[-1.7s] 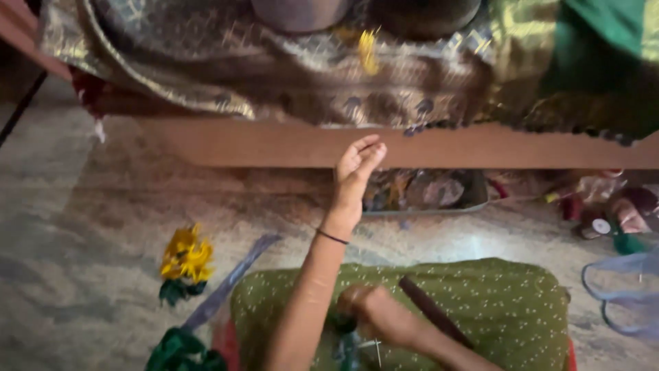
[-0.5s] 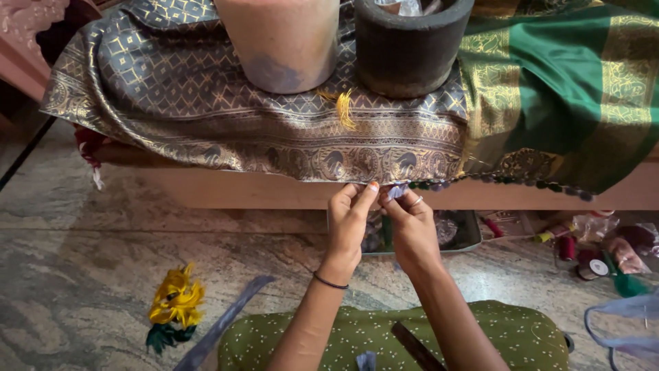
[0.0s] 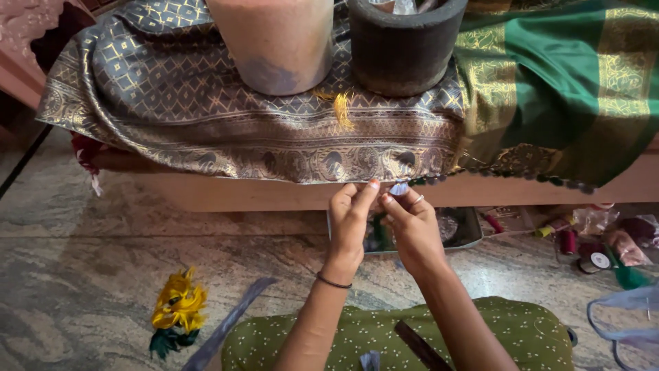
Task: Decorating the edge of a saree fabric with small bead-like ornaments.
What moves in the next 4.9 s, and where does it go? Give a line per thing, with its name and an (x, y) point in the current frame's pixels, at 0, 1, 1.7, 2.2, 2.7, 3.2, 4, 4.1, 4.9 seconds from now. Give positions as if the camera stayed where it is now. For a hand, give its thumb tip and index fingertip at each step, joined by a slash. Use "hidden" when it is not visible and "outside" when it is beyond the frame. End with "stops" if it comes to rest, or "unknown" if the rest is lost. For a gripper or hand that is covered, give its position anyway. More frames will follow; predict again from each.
green silk thread bundle: (379, 233) (395, 185) (414, 194) (410, 179) (426, 127) (406, 213) (390, 194) (391, 180) (395, 187)
left hand: (372, 182)/(377, 191) (401, 183)/(385, 173) (399, 175)/(410, 173) (394, 171)/(412, 166) (407, 171)/(415, 165) (397, 174)/(383, 171) (382, 191)/(376, 180) (381, 185)/(382, 182) (396, 183)/(388, 174)
right hand: (386, 197)/(384, 193) (416, 175)/(415, 172) (422, 142)/(423, 142) (442, 102)/(438, 104) (473, 34)/(477, 35) (427, 246)/(423, 246) (390, 178)/(392, 188) (392, 185)/(395, 189) (393, 178)/(390, 188)

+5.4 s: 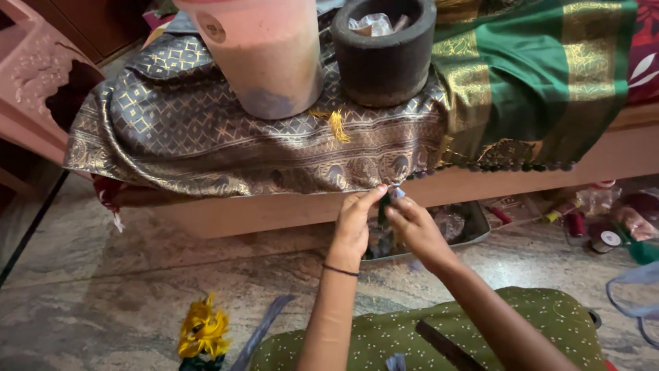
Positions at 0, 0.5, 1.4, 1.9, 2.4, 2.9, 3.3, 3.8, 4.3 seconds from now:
green silk thread bundle: (383, 208) (379, 220) (379, 215) (378, 213) (378, 225) (375, 218) (373, 193) (371, 215) (377, 218)
dark brown comb: (449, 348) (439, 324) (441, 209) (436, 226) (411, 227) (418, 330) stops
left hand: (380, 190)/(387, 194) (377, 197)/(388, 201) (373, 194)/(380, 197) (376, 193)/(382, 200) (375, 191)/(382, 200) (376, 203)/(385, 205) (367, 202)/(369, 202) (372, 192)/(379, 202) (378, 193)/(375, 193)
right hand: (390, 210)/(383, 212) (443, 343)/(437, 329) (419, 212)/(396, 192) (419, 203)/(409, 202) (406, 219)/(392, 216) (416, 261)/(410, 248) (375, 197)/(369, 204) (374, 204)/(367, 210) (395, 147)/(384, 137)

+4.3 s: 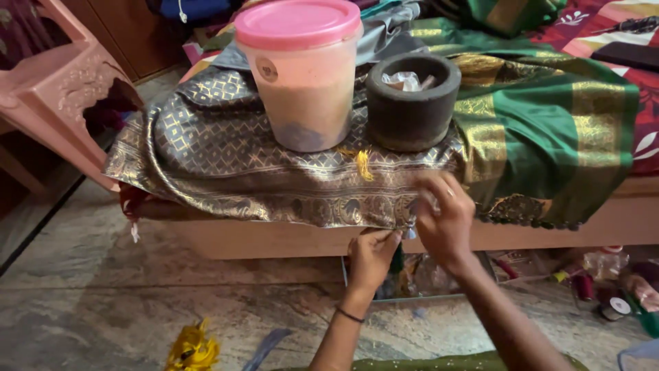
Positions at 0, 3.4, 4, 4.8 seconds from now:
green silk thread bundle: (396, 258) (399, 240) (398, 247) (396, 232)
right hand: (423, 190)/(414, 179) outside (410, 225)/(409, 227) (405, 197)/(403, 193)

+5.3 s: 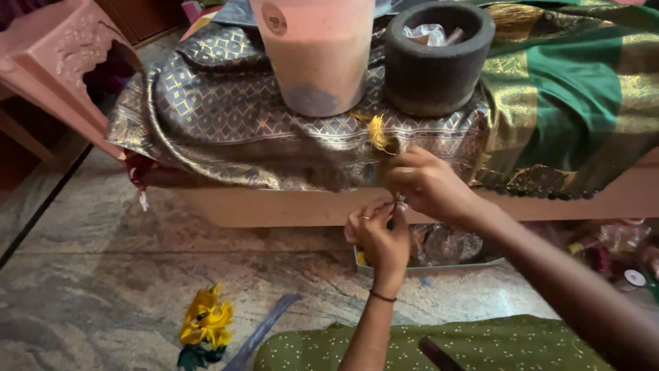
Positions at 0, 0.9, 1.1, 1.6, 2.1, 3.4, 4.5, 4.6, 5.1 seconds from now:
green silk thread bundle: hidden hidden hidden (398, 207) hidden (409, 228) (417, 238) (422, 229) (422, 229)
short gold thread strand: hidden hidden hidden (397, 200) hidden (401, 202) (411, 203) (407, 202) (404, 204)
right hand: (399, 194)/(391, 191) (384, 191)/(390, 188) (393, 189)/(388, 184) (425, 208)/(419, 205) (389, 195)/(380, 190) (414, 205)/(409, 204) (418, 203)/(418, 199) (415, 202)/(419, 197) (414, 207)/(414, 204)

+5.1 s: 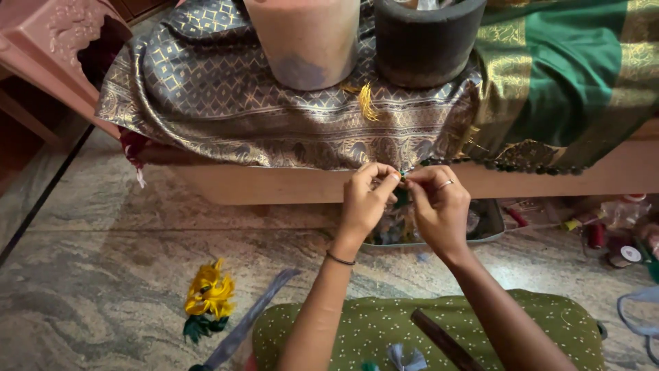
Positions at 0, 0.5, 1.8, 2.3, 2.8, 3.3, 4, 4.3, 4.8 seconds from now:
large black-handled scissors: hidden hidden hidden hidden hidden hidden outside (527, 337) (478, 254)
short gold thread strand: (402, 178) (402, 178) (404, 166) (403, 162) (414, 161) (392, 166) (398, 169) (393, 167) (390, 172)
left hand: (396, 173)/(397, 177) (397, 176)/(398, 179) (397, 169)/(393, 166) (393, 166)/(389, 166) (410, 159)/(414, 172) (380, 173)/(386, 158) (386, 176)/(390, 175) (381, 176)/(386, 175) (376, 179)/(377, 177)
right hand: (412, 181)/(412, 178) (413, 181)/(415, 179) (412, 170)/(413, 160) (425, 167)/(428, 163) (423, 159)/(422, 160) (430, 233)/(427, 226) outside (526, 361)/(537, 361) (509, 290)/(516, 301)

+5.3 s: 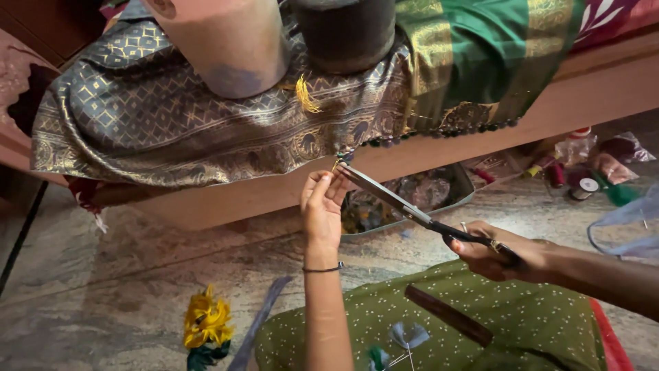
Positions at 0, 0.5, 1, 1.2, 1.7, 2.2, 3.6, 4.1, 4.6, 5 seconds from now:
green silk thread bundle: (343, 158) (343, 158) (343, 158) (348, 184) (362, 179) (351, 198) (363, 194) (354, 212) (362, 227) (456, 280)
large black-handled scissors: (424, 220) (426, 214) (439, 223) (446, 206) (458, 185) (448, 172) (437, 169) (485, 345) outside outside
left hand: (325, 176)/(326, 174) (332, 179)/(333, 178) (330, 165)/(331, 160) (341, 161)/(342, 159) (348, 158)/(357, 167) (347, 176)/(360, 176) (359, 175)/(368, 173) (347, 194)/(356, 192) (348, 211)/(358, 209) (342, 217)/(340, 214)
right hand: (455, 243)/(468, 252) (448, 239)/(468, 244) (479, 253)/(484, 260) (479, 237)/(490, 243) (482, 222)/(505, 215) (474, 216)/(499, 193) (463, 203)/(474, 191) outside/(517, 359) (376, 263)/(373, 247) (505, 302)/(508, 308)

